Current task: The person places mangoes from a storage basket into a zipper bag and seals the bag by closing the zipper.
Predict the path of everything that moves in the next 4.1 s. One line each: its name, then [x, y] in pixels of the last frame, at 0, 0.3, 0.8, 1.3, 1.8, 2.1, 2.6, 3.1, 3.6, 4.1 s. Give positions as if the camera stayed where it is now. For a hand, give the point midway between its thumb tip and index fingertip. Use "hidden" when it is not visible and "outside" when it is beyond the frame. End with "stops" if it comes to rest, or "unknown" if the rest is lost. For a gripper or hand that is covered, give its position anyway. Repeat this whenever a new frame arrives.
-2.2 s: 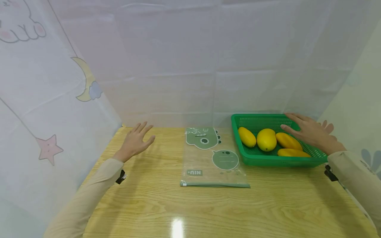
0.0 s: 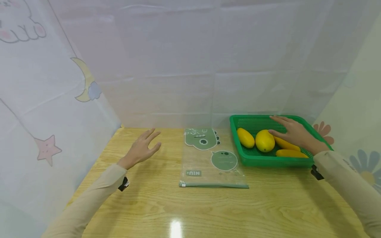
left hand: [163, 138] [164, 139] [166, 141] [167, 142] [168, 144] [170, 145] [171, 146] [173, 147] [175, 148] [177, 150]
right hand: [275, 125] [274, 126] [271, 127] [268, 128] [266, 129] [264, 130] [262, 131] [260, 131] [258, 132] unknown

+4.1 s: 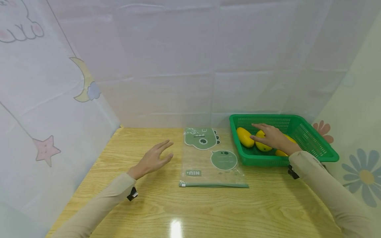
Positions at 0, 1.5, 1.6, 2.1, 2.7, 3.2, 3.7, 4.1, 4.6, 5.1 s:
left hand: [176, 150] [184, 159] [184, 159] [189, 164] [192, 170] [195, 176] [196, 179] [196, 179] [196, 180] [197, 182]

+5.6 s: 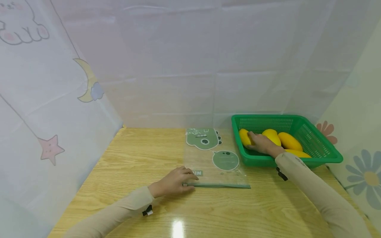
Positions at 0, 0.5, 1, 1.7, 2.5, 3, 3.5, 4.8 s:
left hand: [200, 185] [199, 184] [198, 184] [199, 185] [200, 186] [199, 184] [200, 183] [201, 176]

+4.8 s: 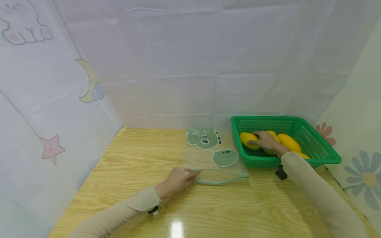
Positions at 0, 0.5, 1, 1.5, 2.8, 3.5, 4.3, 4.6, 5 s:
yellow mango: [250, 141] [251, 139] [252, 137] [253, 137] [256, 136] [258, 136] stops
left hand: [201, 176] [201, 175] [200, 174] [200, 173] [201, 166] stops
right hand: [255, 138] [257, 136] [258, 135] [260, 134] [262, 134] [265, 134] stops

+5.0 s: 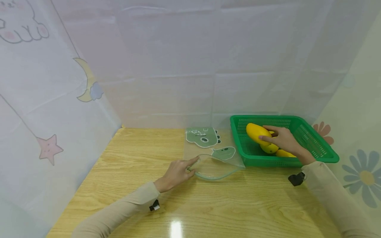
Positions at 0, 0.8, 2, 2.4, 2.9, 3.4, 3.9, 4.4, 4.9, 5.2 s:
yellow mango: [259, 134] [256, 135] [248, 138] [245, 140] [240, 143] [236, 146] [231, 150] [226, 153] [222, 160] [219, 164]
right hand: [267, 133] [265, 133] [257, 137] [253, 139] [248, 142] [244, 146] [238, 150] [233, 154] [229, 161] [226, 165]

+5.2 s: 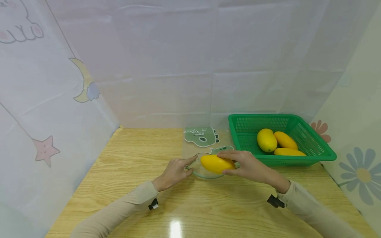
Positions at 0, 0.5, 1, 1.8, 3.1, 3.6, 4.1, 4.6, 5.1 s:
yellow mango: [218, 164] [215, 166] [214, 168] [212, 170] [212, 169] [211, 169] [210, 167] stops
right hand: [224, 165] [221, 168] [219, 172] [216, 175] [214, 172] [214, 173] [215, 172] [219, 169] [223, 169]

